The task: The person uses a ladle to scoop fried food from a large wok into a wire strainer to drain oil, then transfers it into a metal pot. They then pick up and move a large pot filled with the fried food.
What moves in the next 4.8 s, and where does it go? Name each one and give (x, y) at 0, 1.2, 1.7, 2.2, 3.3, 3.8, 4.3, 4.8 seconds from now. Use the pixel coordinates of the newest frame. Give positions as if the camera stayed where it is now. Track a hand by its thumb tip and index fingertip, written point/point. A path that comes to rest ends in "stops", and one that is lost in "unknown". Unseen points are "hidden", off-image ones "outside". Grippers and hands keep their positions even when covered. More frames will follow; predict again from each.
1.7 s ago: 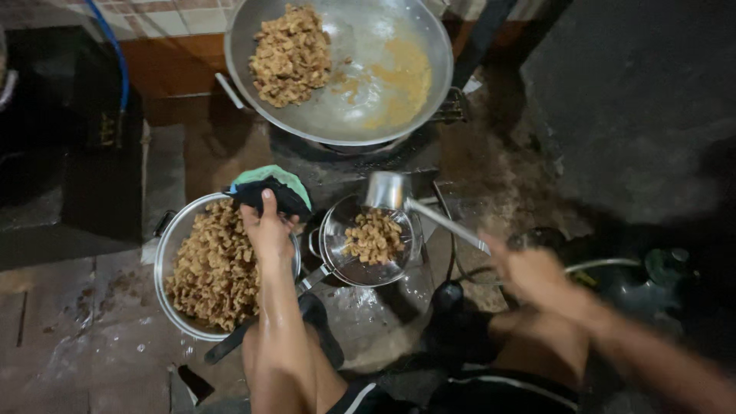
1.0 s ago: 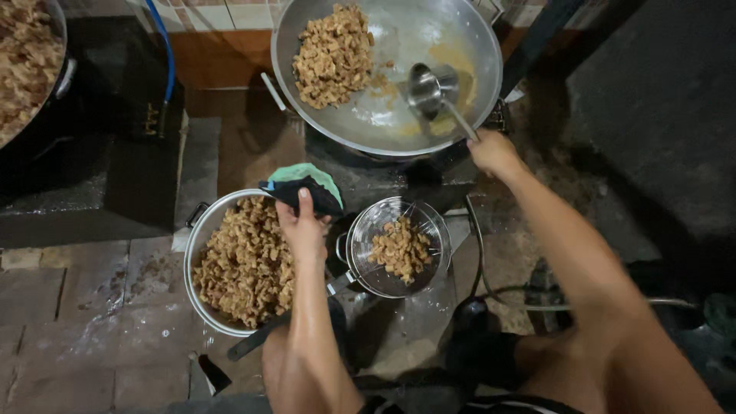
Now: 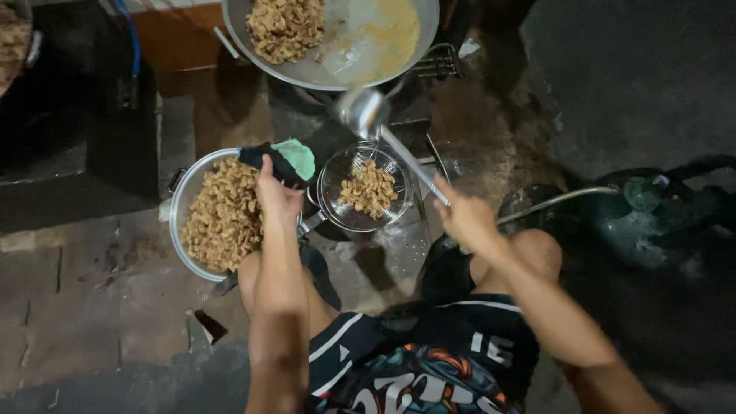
steel ladle: (379, 129) (385, 160) (392, 161) (301, 155) outside outside stops
long-handled wire strainer: (357, 193) (357, 193) (357, 193) (357, 193) (357, 193) (357, 193) (357, 193) (338, 203)
green and black cloth pot holder: (282, 162) (286, 180) (296, 187) (263, 205) (122, 226) (127, 238) (144, 242) (142, 257)
left hand: (266, 158)/(281, 153) (275, 181)/(285, 169) (285, 189)/(289, 184) (241, 207)/(256, 194) (115, 241)/(98, 230) (121, 253)/(114, 241) (134, 257)/(141, 246) (128, 275)/(134, 260)
right hand: (439, 205)/(438, 178) (440, 240)/(441, 213) (450, 235)/(445, 225) (394, 223)/(370, 224) (3, 107)/(8, 118) (96, 126)/(94, 144) (254, 249)/(255, 278) (273, 271)/(273, 270)

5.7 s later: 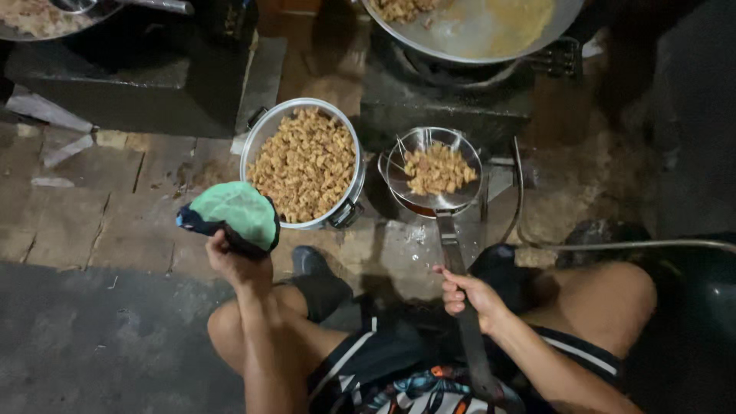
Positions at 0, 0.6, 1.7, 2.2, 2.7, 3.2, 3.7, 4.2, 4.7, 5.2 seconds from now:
long-handled wire strainer: (435, 184) (360, 153) (373, 67) (504, 19) outside outside outside outside (506, 11) (449, 19)
green and black cloth pot holder: (231, 217) (259, 232) (276, 203) (294, 187) (310, 150) (391, 115) (388, 76) (381, 80) (394, 104) (401, 91)
left hand: (215, 233)/(218, 221) (249, 240)/(248, 219) (254, 218)/(266, 191) (245, 208)/(267, 173) (275, 146)/(301, 130) (350, 98)/(387, 104) (344, 54)/(392, 70) (337, 57)/(382, 73) (349, 81)/(394, 94) (355, 62)/(398, 77)
right hand: (448, 275)/(438, 274) (407, 243)/(406, 241) (443, 201)/(425, 187) (504, 127)/(488, 121) (498, 78)/(496, 79) outside outside outside (590, 19)/(603, 16) (481, 55)/(480, 61)

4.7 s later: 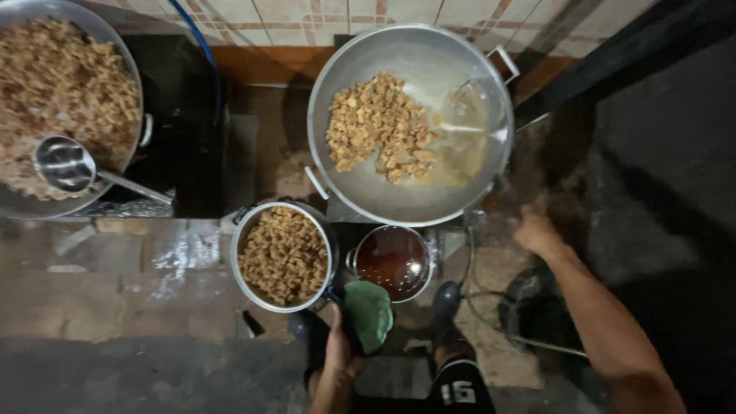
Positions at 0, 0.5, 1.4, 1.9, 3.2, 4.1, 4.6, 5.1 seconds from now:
long-handled wire strainer: (466, 136) (412, 153) (449, 169) (360, 225) (458, 145) (402, 168) (433, 166) (407, 220)
green and black cloth pot holder: (365, 315) (367, 326) (384, 311) (324, 338) (308, 319) (309, 340) (315, 340) (301, 357)
left hand: (334, 304)/(365, 298) (336, 312)/(366, 301) (358, 300)/(381, 295) (297, 333)/(317, 320) (282, 310)/(312, 304) (279, 327)/(306, 316) (287, 332)/(317, 323) (272, 349)/(301, 340)
right hand: (511, 216)/(524, 202) (435, 224)/(435, 225) (463, 293)/(462, 297) (398, 336)/(395, 323) (459, 253)/(468, 241) (394, 238)/(392, 236) (417, 274)/(419, 273) (421, 376)/(421, 373)

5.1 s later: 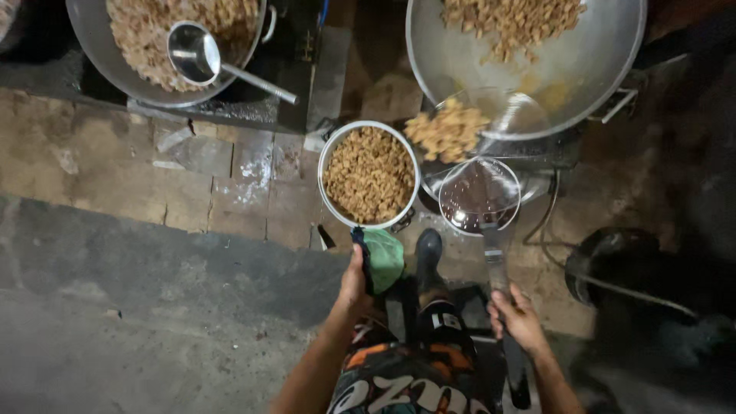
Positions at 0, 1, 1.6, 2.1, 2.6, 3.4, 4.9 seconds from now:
long-handled wire strainer: (483, 155) (410, 157) (520, 91) (513, 76) (517, 83) (517, 83) hidden
metal pot of fried food with black handles: (368, 175) (368, 175) (368, 175) (368, 175) (368, 175) (388, 169) (289, 220)
green and black cloth pot holder: (379, 259) (322, 261) (403, 219) (375, 208) (322, 170) (343, 137) (244, 310)
left hand: (355, 246)/(379, 244) (299, 251)/(322, 246) (375, 204)/(406, 208) (354, 197)/(369, 197) (322, 162)/(314, 165) (343, 129)/(337, 133) (225, 318)/(236, 303)
right hand: (496, 295)/(495, 293) (422, 261)/(429, 241) (520, 153)/(515, 161) (508, 160)/(485, 164) (438, 214)/(435, 216) (429, 212)/(428, 209) (308, 124)/(302, 143)

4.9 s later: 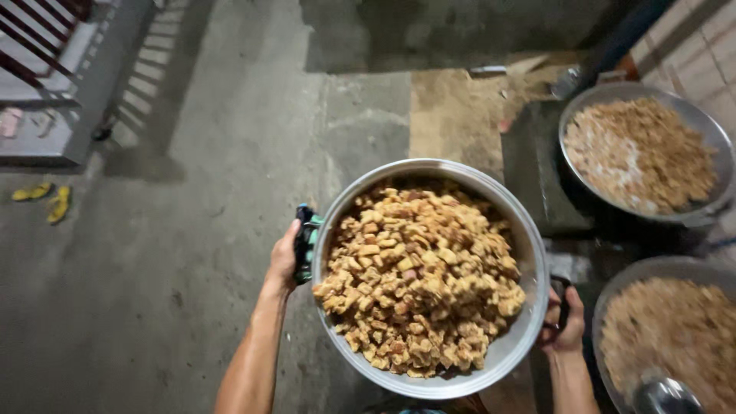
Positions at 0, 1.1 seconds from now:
metal pot of fried food with black handles: (429, 278) (326, 103)
green and black cloth pot holder: (306, 244) (219, 132)
left hand: (296, 223)/(314, 234) (204, 113)/(222, 117)
right hand: (572, 291)/(538, 287) (409, 64)/(393, 82)

